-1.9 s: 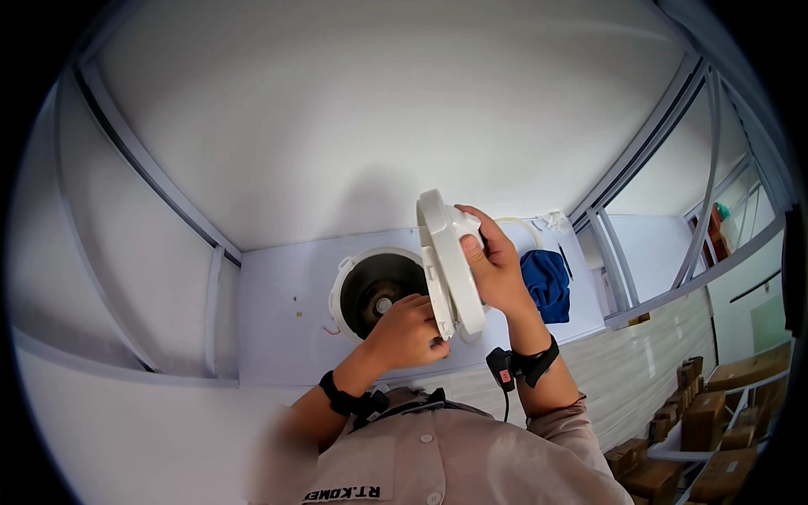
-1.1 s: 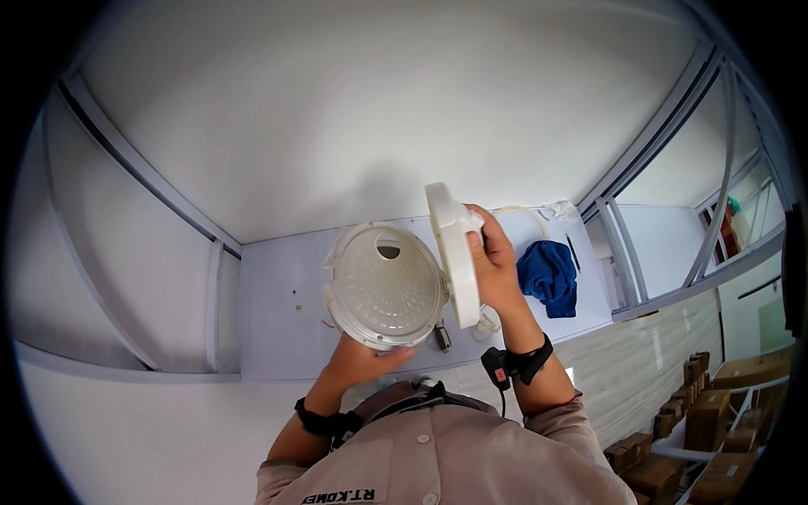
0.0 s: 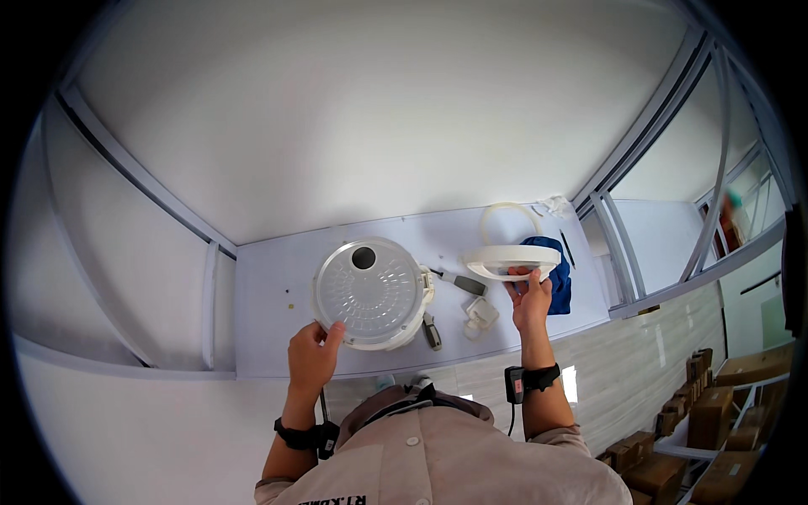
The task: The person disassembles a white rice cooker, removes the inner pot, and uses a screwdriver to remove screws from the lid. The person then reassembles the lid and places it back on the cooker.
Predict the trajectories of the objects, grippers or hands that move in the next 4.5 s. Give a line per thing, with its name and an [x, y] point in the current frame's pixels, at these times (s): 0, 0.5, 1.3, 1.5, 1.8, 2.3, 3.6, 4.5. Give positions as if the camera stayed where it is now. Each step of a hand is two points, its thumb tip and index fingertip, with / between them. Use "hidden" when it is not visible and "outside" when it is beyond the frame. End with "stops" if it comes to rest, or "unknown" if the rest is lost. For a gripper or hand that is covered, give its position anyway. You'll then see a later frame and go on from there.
white plastic outer lid: [511, 260] [500, 266] [479, 267] stops
round metal inner lid with hole: [369, 292] [370, 291] [370, 290] [342, 265] stops
small white plastic cover: [482, 313] [482, 313] [482, 313] [482, 313] [482, 313] [482, 313] [400, 339] [413, 325]
left hand: [339, 324]/[332, 338] [339, 325]/[328, 345] [328, 328]/[331, 342] [321, 337]/[328, 342] [334, 350]/[339, 349] [368, 364]/[366, 362] [333, 339]/[331, 332] [381, 351]/[381, 345]
right hand: [535, 269]/[531, 267] [516, 277]/[517, 274] [501, 302]/[513, 286] [499, 312]/[517, 296] [488, 318]/[508, 304] [487, 317]/[500, 312] [410, 332]/[397, 321] [427, 344]/[425, 327]

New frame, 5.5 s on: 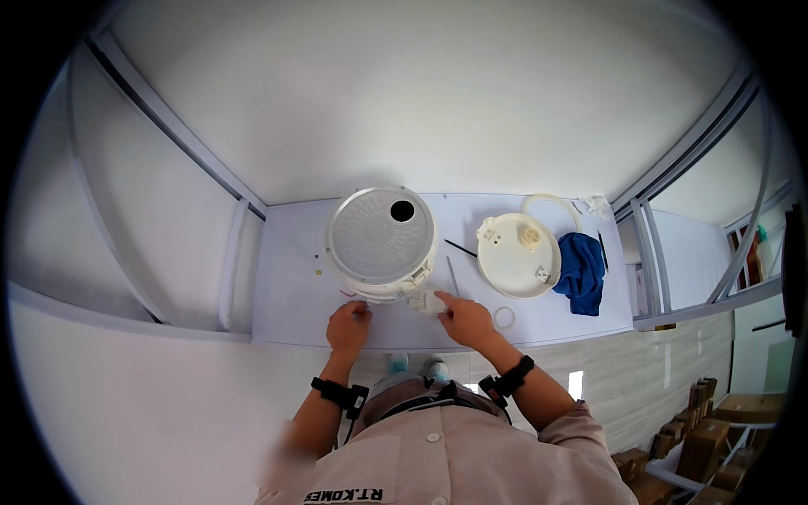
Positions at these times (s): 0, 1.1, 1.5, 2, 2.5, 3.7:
screwdriver with silver shaft and white-capped handle: [453, 279] [471, 304] [512, 303] [545, 313] [599, 315] [605, 292]
left hand: [367, 313]/[363, 307] [365, 312]/[359, 311] [403, 335]/[399, 332] [470, 311]/[468, 309] [488, 276]/[476, 273] [522, 312]/[517, 284]
right hand: [443, 316]/[439, 297] [469, 316]/[473, 302] [506, 314]/[510, 299] [535, 327]/[543, 318] [569, 333]/[577, 323] [573, 308]/[582, 295]

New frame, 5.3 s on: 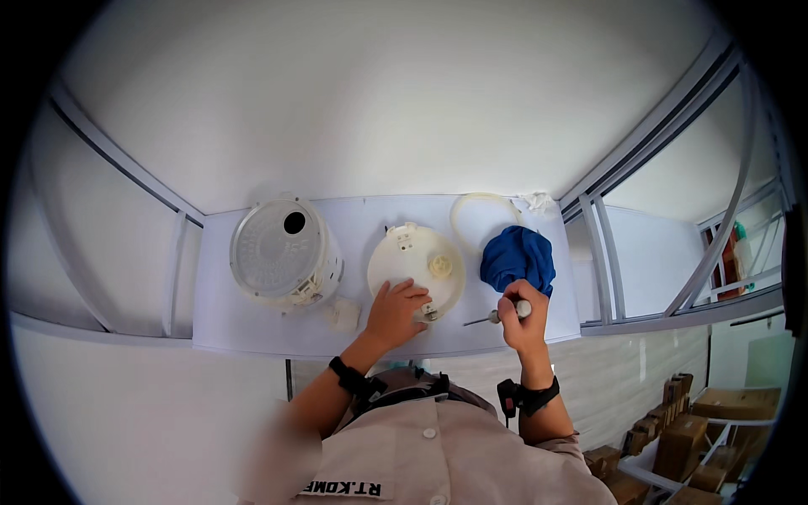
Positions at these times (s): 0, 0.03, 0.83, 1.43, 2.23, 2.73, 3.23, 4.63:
white plastic outer lid: [415, 271] [417, 272] [418, 270] [419, 271] [432, 267] stops
screwdriver with silver shaft and white-capped handle: [501, 314] [500, 319] [470, 313] [504, 283] [485, 300] [490, 296] stops
screwdriver with black shaft and gray handle: [385, 230] [385, 230] [385, 230] [385, 230] [385, 230] [385, 230] [385, 230] [378, 262]
left hand: [422, 328]/[428, 302] [422, 328]/[429, 302] [426, 328]/[431, 301] [425, 328]/[431, 302] [409, 287]/[405, 271] [384, 279]/[378, 278] [398, 272]/[385, 275] [375, 266]/[367, 271]
right hand: [499, 300]/[505, 302] [497, 304]/[503, 306] [463, 307]/[473, 310] [495, 285]/[503, 284] [479, 308]/[485, 292] [483, 306]/[495, 289] [489, 311]/[501, 294] [454, 308]/[453, 304]

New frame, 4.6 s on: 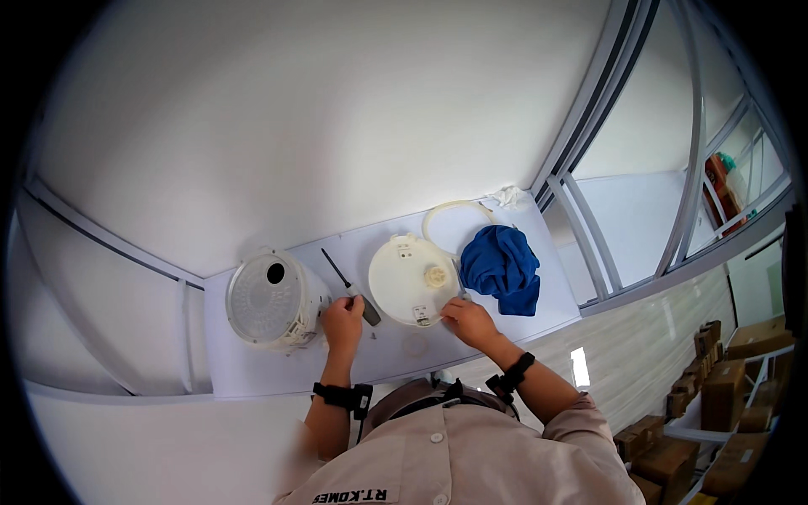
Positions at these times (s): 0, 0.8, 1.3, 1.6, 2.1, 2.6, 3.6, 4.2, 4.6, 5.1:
white plastic outer lid: [414, 280] [411, 279] [411, 279] [411, 279] [411, 290] [401, 298] stops
screwdriver with black shaft and gray handle: [356, 294] [387, 309] [382, 315] [376, 309] [367, 308] [377, 302] [408, 277] [407, 281] [416, 284] [405, 280]
small translucent sealing ring: hidden hidden [419, 350] [440, 315] [436, 288] [426, 298] stops
left hand: [361, 297]/[355, 303] [385, 312]/[385, 318] [386, 323]/[386, 321] [394, 318]/[374, 316] [379, 320]/[366, 313] [384, 314]/[371, 306] [414, 289]/[404, 282] [413, 291]/[404, 286] [422, 299]/[409, 290] [414, 294]/[404, 288]
right hand: [445, 320]/[443, 317] [435, 343]/[431, 336] [430, 356]/[426, 354] [443, 324]/[441, 321] [445, 305]/[443, 301] [436, 314]/[435, 310] [435, 302]/[436, 290] [432, 306]/[430, 285] stops

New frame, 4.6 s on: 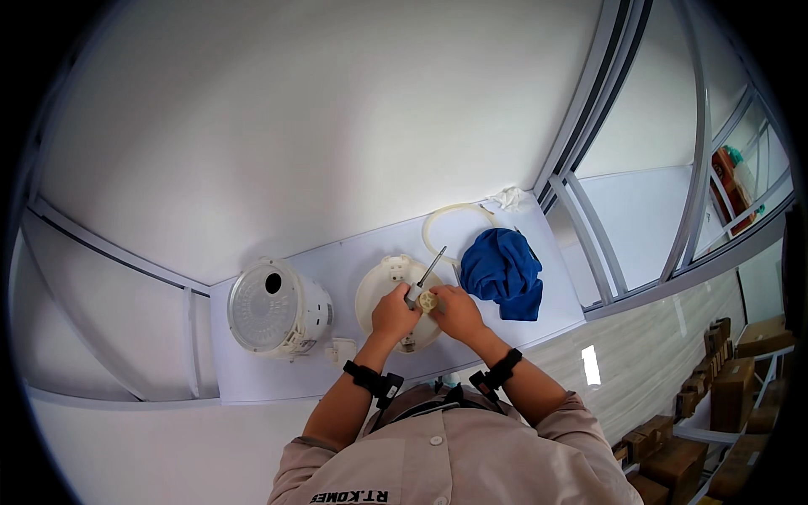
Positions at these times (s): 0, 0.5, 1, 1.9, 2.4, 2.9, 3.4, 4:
screwdriver with black shaft and gray handle: [415, 290] [405, 287] [404, 287] [407, 291] [406, 291] [399, 290] [399, 290] [405, 313]
left hand: [422, 305]/[410, 296] [414, 300]/[405, 294] [410, 299]/[403, 294] [411, 304]/[399, 292] [409, 304]/[398, 293] [409, 299]/[401, 295] [407, 300]/[399, 296] [413, 341]/[407, 317]
right hand: [433, 313]/[432, 292] [428, 313]/[430, 291] [426, 316]/[430, 293] [422, 318]/[424, 296] [420, 319]/[424, 297] [419, 320]/[424, 294] [420, 318]/[427, 288] [420, 338]/[424, 309]

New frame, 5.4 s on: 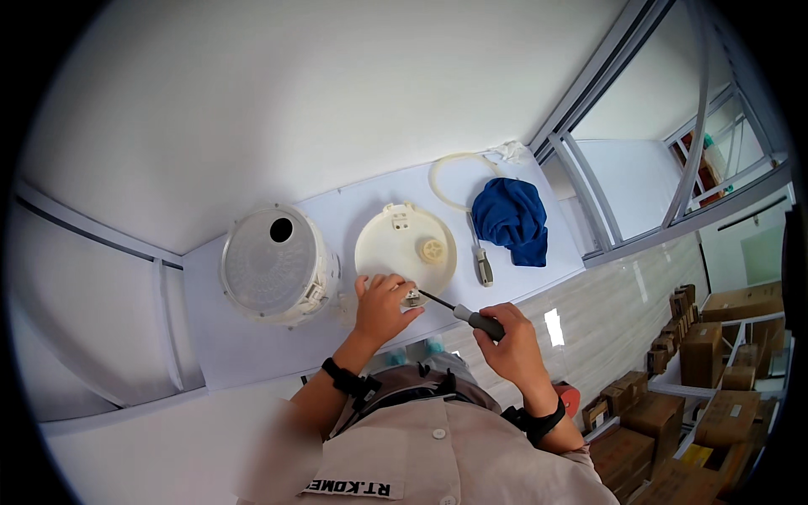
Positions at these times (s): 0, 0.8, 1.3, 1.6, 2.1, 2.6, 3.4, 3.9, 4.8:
white plastic outer lid: [405, 254] [415, 259] [418, 259] [418, 259] [420, 260] [419, 260] [417, 260] [427, 264] [427, 264]
screwdriver with black shaft and gray handle: [463, 313] [451, 302] [445, 302] [442, 301] [446, 290] [449, 289] [440, 293] [452, 286] [457, 289]
left hand: [419, 312]/[413, 289] [422, 317]/[418, 294] [422, 317]/[420, 296] [423, 317]/[421, 296] [423, 318]/[420, 297] [421, 319]/[419, 297] [420, 317]/[420, 289] [445, 302]/[451, 272] [426, 278]/[426, 249]
right hand: [480, 333]/[483, 314] [457, 307]/[475, 288] [448, 304]/[470, 288] [452, 309]/[457, 290] [457, 292]/[466, 267] [468, 297]/[477, 278] [438, 303]/[444, 265] [444, 300]/[457, 269] [469, 289]/[475, 263]

